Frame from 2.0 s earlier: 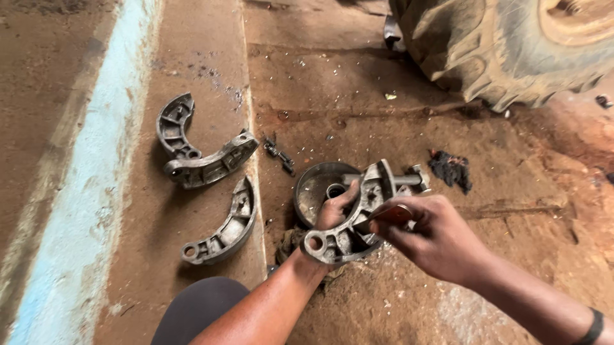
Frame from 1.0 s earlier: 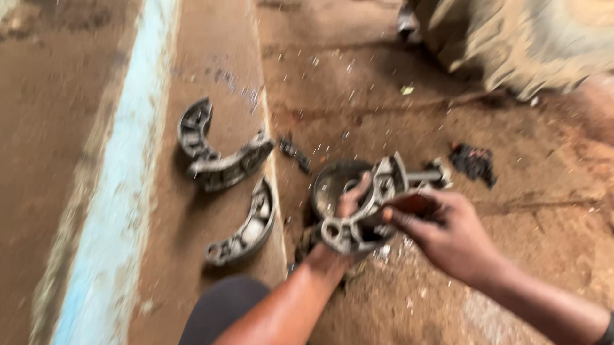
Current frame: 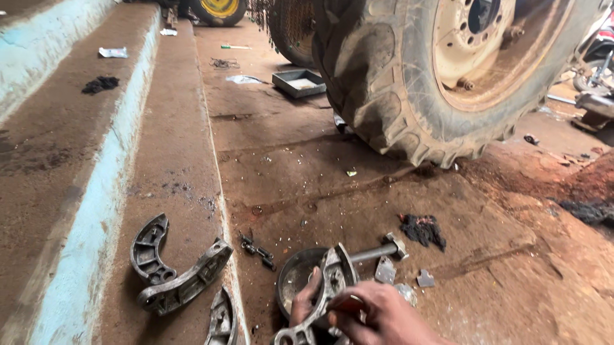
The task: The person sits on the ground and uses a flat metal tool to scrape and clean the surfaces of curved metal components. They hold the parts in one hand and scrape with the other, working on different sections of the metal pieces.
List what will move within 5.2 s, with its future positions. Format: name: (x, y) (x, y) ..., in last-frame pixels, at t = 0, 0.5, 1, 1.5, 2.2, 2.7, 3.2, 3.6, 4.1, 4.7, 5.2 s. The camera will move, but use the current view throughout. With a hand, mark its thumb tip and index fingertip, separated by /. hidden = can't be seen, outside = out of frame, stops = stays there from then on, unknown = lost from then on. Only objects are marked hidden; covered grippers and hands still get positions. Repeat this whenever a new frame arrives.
curved metal brake shoe: (326, 302) (320, 302) (311, 298) (308, 296) (311, 290) (310, 285) (307, 289) (308, 288) (316, 293) stops
flat reddish-brown scraper: (343, 307) (345, 310) (339, 309) (331, 309) (332, 310) (335, 294) (331, 298) (334, 300) (340, 296) (338, 302) (333, 304)
left hand: (313, 270)/(341, 274) (311, 257)/(332, 260) (294, 260)/(321, 261) (290, 264)/(319, 262) (289, 257)/(323, 269) (285, 256)/(314, 250) (283, 253)/(318, 252) (284, 252)/(316, 250) (304, 257)/(327, 259) (306, 262)/(332, 262) (314, 264)/(333, 265)
right hand: (341, 323)/(339, 314) (336, 331)/(321, 308) (334, 326)/(321, 315) (335, 311)/(327, 306) (326, 319)/(315, 315) (336, 308)/(322, 301) (331, 301)/(325, 298) (328, 312)/(320, 304) (343, 303)/(332, 297) (332, 314)/(321, 306) (326, 317)/(316, 311)

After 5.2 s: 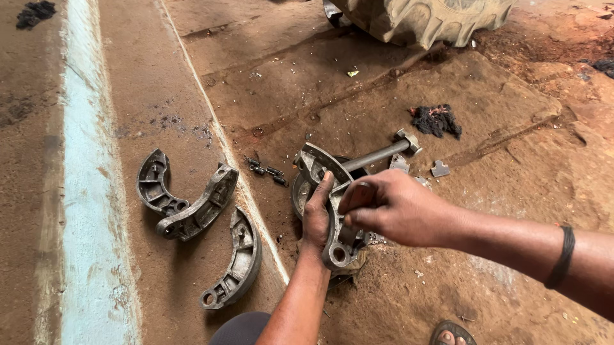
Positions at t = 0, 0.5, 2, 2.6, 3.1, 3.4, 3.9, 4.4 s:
curved metal brake shoe: (337, 203) (341, 206) (338, 207) (332, 205) (336, 207) (324, 200) (334, 206) (340, 211)
flat reddish-brown scraper: (355, 205) (358, 203) (352, 204) (353, 204) (355, 208) (353, 209) (364, 207) (366, 196)
left hand: (327, 174)/(348, 171) (333, 177)/(355, 180) (330, 176)/(348, 179) (322, 172)/(344, 175) (329, 172)/(351, 177) (305, 174)/(328, 168) (311, 173)/(337, 169) (318, 172)/(347, 173)
right hand: (350, 219)/(339, 216) (350, 215)/(348, 223) (347, 216)/(348, 224) (345, 215)/(340, 215) (348, 219)/(343, 224) (349, 227)/(338, 217) (358, 220)/(352, 215) (359, 205)/(352, 197)

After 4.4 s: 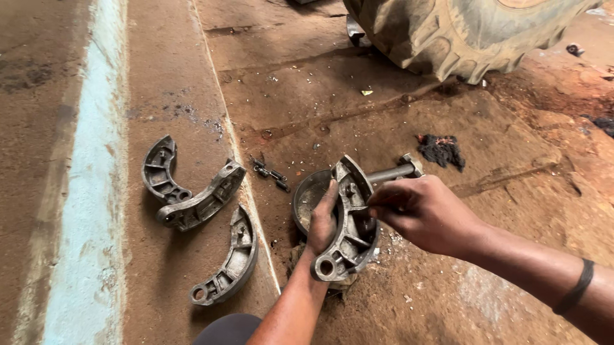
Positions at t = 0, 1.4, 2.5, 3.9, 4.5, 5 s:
curved metal brake shoe: (352, 220) (360, 239) (362, 232) (352, 230) (349, 226) (350, 223)
flat reddish-brown scraper: (382, 210) (382, 225) (385, 226) (375, 220) (374, 228) (383, 221)
left hand: (336, 180)/(365, 184) (356, 190)/(386, 206) (355, 187)/(381, 195) (345, 190)/(366, 190) (341, 187)/(362, 189) (332, 182)/(357, 187)
right hand: (374, 218)/(367, 209) (378, 241)/(374, 240) (387, 239)/(382, 236) (372, 226)/(370, 225) (370, 237)/(368, 237) (376, 228)/(376, 229)

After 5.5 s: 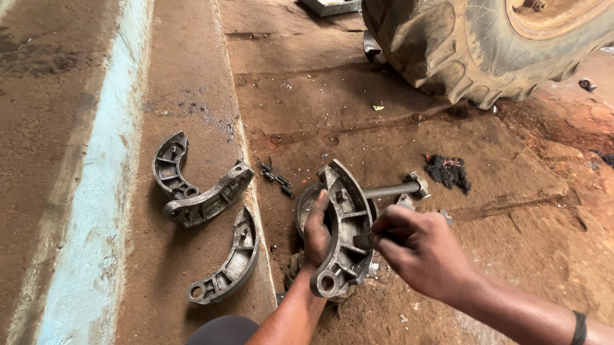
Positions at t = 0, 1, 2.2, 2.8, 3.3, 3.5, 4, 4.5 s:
curved metal brake shoe: (346, 230) (352, 235) (352, 245) (355, 255) (354, 255) (360, 266) (356, 274) (358, 277)
flat reddish-brown scraper: (382, 237) (377, 230) (372, 243) (374, 251) (372, 248) (380, 253) (376, 259) (375, 262)
left hand: (324, 191)/(350, 192) (333, 190)/(364, 194) (347, 197)/(374, 204) (361, 200)/(384, 213) (360, 204)/(383, 215) (371, 211)/(389, 223) (376, 224)/(390, 232) (381, 226)/(390, 236)
right hand: (367, 234)/(366, 237) (366, 230)/(366, 232) (374, 252)/(374, 250) (377, 254)/(373, 249) (377, 251)/(369, 246) (378, 263)/(369, 264) (370, 262)/(369, 263) (366, 271)/(362, 273)

